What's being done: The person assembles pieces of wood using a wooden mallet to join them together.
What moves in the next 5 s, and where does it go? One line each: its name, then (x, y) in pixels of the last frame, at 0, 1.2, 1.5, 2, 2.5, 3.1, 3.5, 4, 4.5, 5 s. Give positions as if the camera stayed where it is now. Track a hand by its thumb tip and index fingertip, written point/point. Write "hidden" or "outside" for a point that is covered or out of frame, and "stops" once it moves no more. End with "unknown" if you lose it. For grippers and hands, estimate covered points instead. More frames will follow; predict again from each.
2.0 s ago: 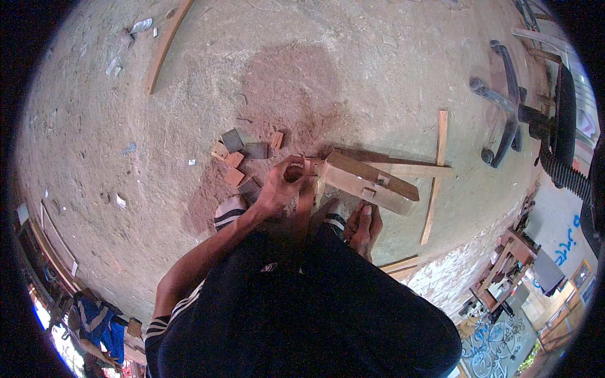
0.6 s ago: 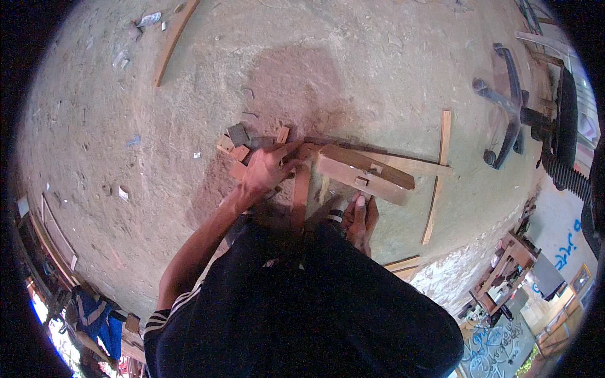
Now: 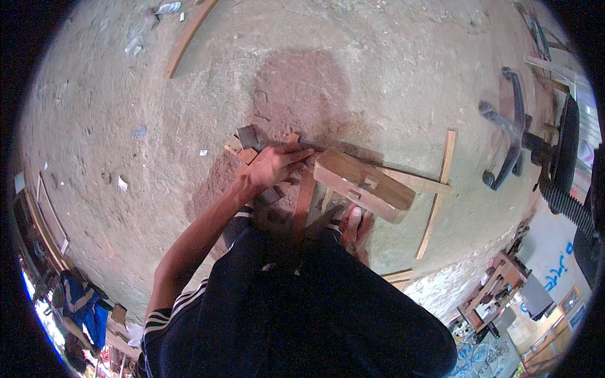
wooden mallet: (363, 185) (349, 191) (362, 186) (389, 170) (369, 175) (412, 185) (386, 185) (387, 177) (364, 179) (374, 179)
left hand: (301, 166)/(310, 151) (304, 164)/(314, 149) (304, 166)/(313, 150) (301, 172)/(314, 152) (301, 168)/(315, 153) (316, 202)/(331, 177) (336, 207)/(345, 183) (339, 218)/(347, 185) (337, 222)/(344, 185) (337, 223)/(345, 189)
right hand: (346, 210)/(353, 202) (344, 227)/(345, 221) (354, 221)/(356, 212) (378, 197)/(366, 201) (370, 200)/(361, 206) (408, 207)/(392, 208) (384, 208)/(373, 213) (370, 203)/(363, 205) (360, 207)/(356, 211) (370, 204)/(362, 204)

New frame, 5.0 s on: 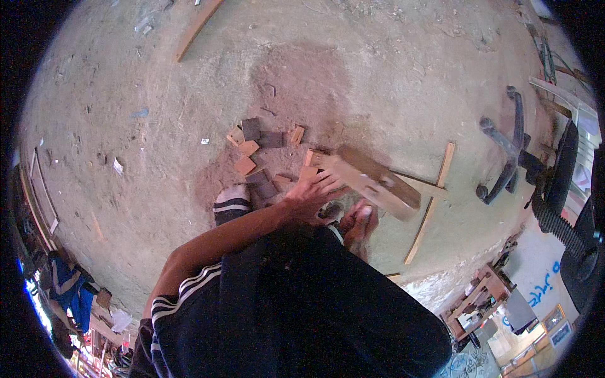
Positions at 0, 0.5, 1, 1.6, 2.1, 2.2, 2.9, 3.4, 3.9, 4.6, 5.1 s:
wooden mallet: (372, 182) (372, 183) (366, 179) (389, 183) (365, 182) (389, 189) (392, 195) (359, 186) (342, 184) (356, 188) (343, 187)
left hand: (331, 223)/(342, 189) (330, 221)/(344, 186) (330, 225)/(346, 187) (333, 226)/(350, 189) (328, 225)/(343, 189) (331, 226)/(348, 189) (329, 222)/(345, 190) (320, 221)/(336, 189) (324, 218)/(333, 195) (318, 214)/(333, 190) (317, 211)/(328, 191)
right hand: (366, 206)/(358, 206) (360, 207)/(356, 211) (373, 205)/(363, 212) (374, 207)/(366, 207) (365, 209)/(356, 213) (373, 212)/(362, 211) (378, 219)/(364, 213) (364, 222)/(356, 209) (329, 213)/(342, 204) (350, 212)/(348, 207) (339, 219)/(336, 212)

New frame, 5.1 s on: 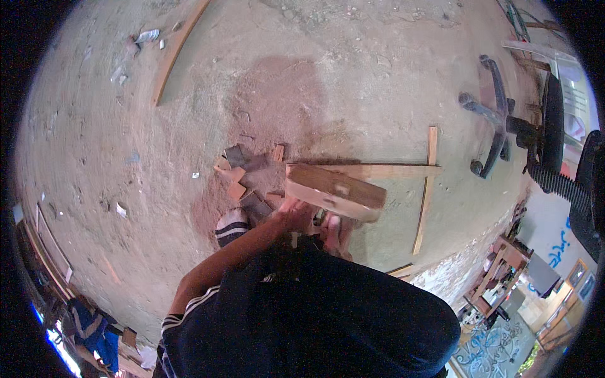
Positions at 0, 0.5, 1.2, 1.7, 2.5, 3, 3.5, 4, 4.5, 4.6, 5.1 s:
wooden mallet: (336, 193) (343, 196) (321, 189) (330, 183) (438, 192) (423, 208) (377, 217) (351, 203) (372, 176) (339, 180) (350, 183)
left hand: (316, 220)/(323, 199) (310, 216)/(315, 198) (299, 213)/(308, 199) (320, 230)/(321, 203) (332, 217)/(341, 187) (326, 223)/(337, 188) (322, 223)/(326, 199) (327, 221)/(331, 193) (328, 227)/(336, 191) (325, 232)/(330, 196) (324, 229)/(329, 197)
right hand: (337, 224)/(333, 218) (324, 218)/(328, 208) (323, 216)/(325, 206) (333, 215)/(330, 209) (404, 223)/(390, 220) (391, 227)/(378, 231) (357, 220)/(352, 218) (347, 221)/(345, 212) (361, 203)/(356, 204) (345, 208)/(346, 207) (341, 212)/(350, 208)

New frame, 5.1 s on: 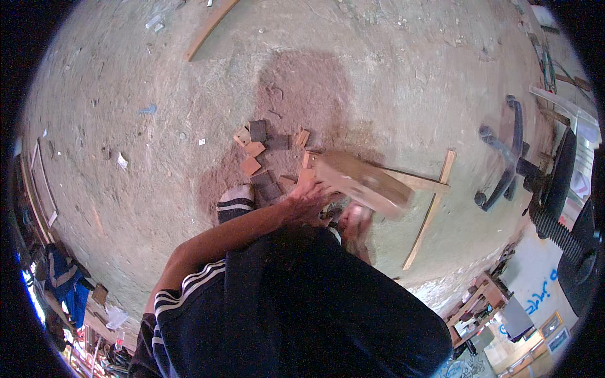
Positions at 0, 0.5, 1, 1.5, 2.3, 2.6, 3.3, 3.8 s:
wooden mallet: (364, 184) (367, 189) (381, 191) (357, 190) (382, 169) (391, 170) (356, 176) (373, 180)
left hand: (326, 225)/(338, 194) (324, 222)/(338, 194) (325, 225)/(342, 192) (321, 218)/(337, 196) (326, 217)/(350, 187) (332, 219)/(351, 188) (318, 227)/(336, 191) (328, 217)/(347, 189)
right hand: (350, 212)/(358, 209) (353, 211)/(343, 206) (363, 219)/(357, 209) (345, 223)/(344, 215) (384, 198)/(375, 209) (387, 201)/(378, 193) (344, 197)/(344, 186) (361, 195)/(357, 191)

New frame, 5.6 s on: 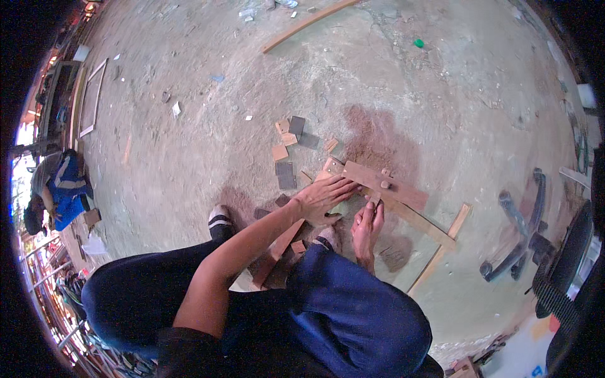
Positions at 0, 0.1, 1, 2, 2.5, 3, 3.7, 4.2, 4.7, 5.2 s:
wooden mallet: (385, 186) (381, 188) (378, 183) (382, 193) (382, 193) (383, 189) (400, 184) (399, 177) (382, 175) (403, 181)
right hand: (368, 203)/(365, 197) (365, 201)/(361, 197) (362, 198)/(360, 203) (361, 203)/(359, 203) (362, 200)/(361, 202) (363, 197)/(364, 201) (377, 195)/(370, 200) (379, 190)/(373, 196) (372, 190)/(370, 203) (379, 192)/(375, 199)

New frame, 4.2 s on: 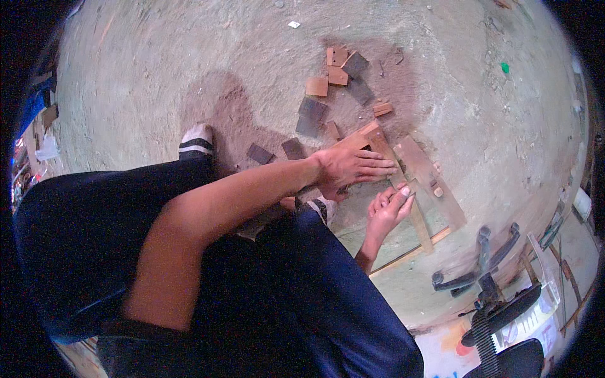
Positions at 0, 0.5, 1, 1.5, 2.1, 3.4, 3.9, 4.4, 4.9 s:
wooden mallet: (431, 183) (415, 171) (432, 190) (422, 166) (439, 170) (437, 198) (407, 171) (428, 201) (401, 175)
left hand: (344, 197)/(388, 175) (341, 197)/(386, 175) (342, 196)/(388, 176) (346, 196)/(389, 175) (348, 194)/(390, 176) (343, 196)/(388, 175) (335, 196)/(379, 173) (340, 195)/(384, 175) (335, 196)/(373, 175)
right hand: (405, 185)/(394, 186) (398, 182)/(388, 191) (405, 188)/(395, 191) (402, 176)/(389, 180) (413, 177)/(402, 177) (405, 189)/(393, 194) (391, 183)/(381, 190) (399, 191)/(388, 195) (387, 185)/(377, 191)

